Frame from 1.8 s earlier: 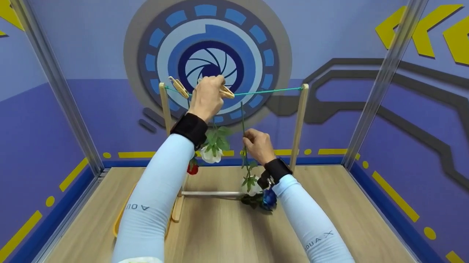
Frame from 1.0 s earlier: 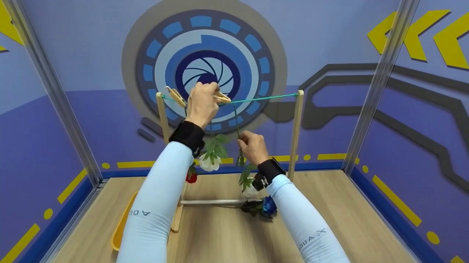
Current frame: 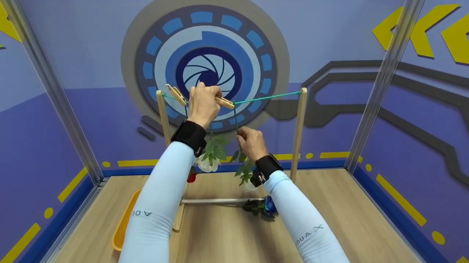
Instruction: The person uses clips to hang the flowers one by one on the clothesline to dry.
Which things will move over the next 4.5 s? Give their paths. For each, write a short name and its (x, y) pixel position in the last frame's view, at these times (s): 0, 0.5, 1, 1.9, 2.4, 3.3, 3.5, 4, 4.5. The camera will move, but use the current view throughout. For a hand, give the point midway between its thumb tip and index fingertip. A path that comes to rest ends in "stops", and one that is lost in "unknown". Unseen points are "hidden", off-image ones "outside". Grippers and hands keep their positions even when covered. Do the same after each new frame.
left hand: (222, 101) (224, 103) (227, 99) (210, 117) (204, 159) (209, 204) (211, 211) (216, 218) (205, 218)
right hand: (239, 139) (238, 138) (237, 138) (239, 146) (251, 167) (262, 201) (262, 206) (250, 214) (234, 218)

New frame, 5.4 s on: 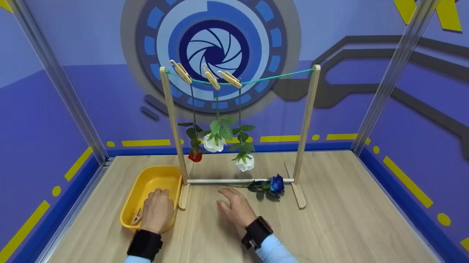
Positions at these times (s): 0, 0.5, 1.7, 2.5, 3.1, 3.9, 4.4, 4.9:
pale pink clothespin: (138, 217) hidden hidden (222, 200) (228, 195) (228, 199) stops
left hand: (173, 198) (163, 206) (176, 195) (224, 194) (227, 193) (234, 198) (233, 203) (231, 206)
right hand: (222, 197) (213, 195) (222, 201) (230, 200) (230, 200) (232, 201) (234, 202) (242, 198)

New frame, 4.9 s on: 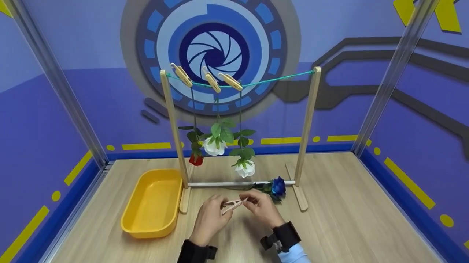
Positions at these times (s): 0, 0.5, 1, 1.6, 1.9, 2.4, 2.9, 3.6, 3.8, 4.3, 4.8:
blue rose: (262, 188) (263, 189) (263, 190) (268, 197) (272, 202) (276, 206) (276, 207) (277, 212) (278, 211) (280, 207) (277, 205)
right hand: (244, 202) (256, 194) (257, 195) (258, 205) (262, 209) (268, 212) (264, 213) (264, 218) (264, 213) (263, 202) (265, 197)

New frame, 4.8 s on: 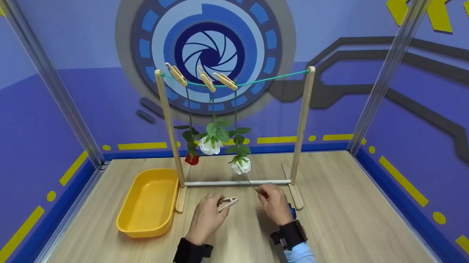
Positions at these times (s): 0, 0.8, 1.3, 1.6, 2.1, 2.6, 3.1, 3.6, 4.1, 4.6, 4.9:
pale pink clothespin: (228, 202) (232, 194) (234, 179) (238, 173) (243, 153) (250, 129) (256, 94) (255, 78) (252, 76) (252, 83) (252, 84)
blue rose: (273, 204) (264, 196) (263, 191) (266, 183) (267, 168) (268, 156) (270, 141) (271, 131) (269, 127) (265, 126) (262, 122)
left hand: (229, 206) (234, 197) (235, 182) (238, 174) (242, 157) (249, 132) (254, 97) (251, 81) (248, 78) (247, 83) (247, 84)
right hand: (260, 196) (264, 188) (268, 180) (269, 171) (270, 158) (271, 148) (272, 134) (272, 123) (270, 119) (267, 118) (263, 116)

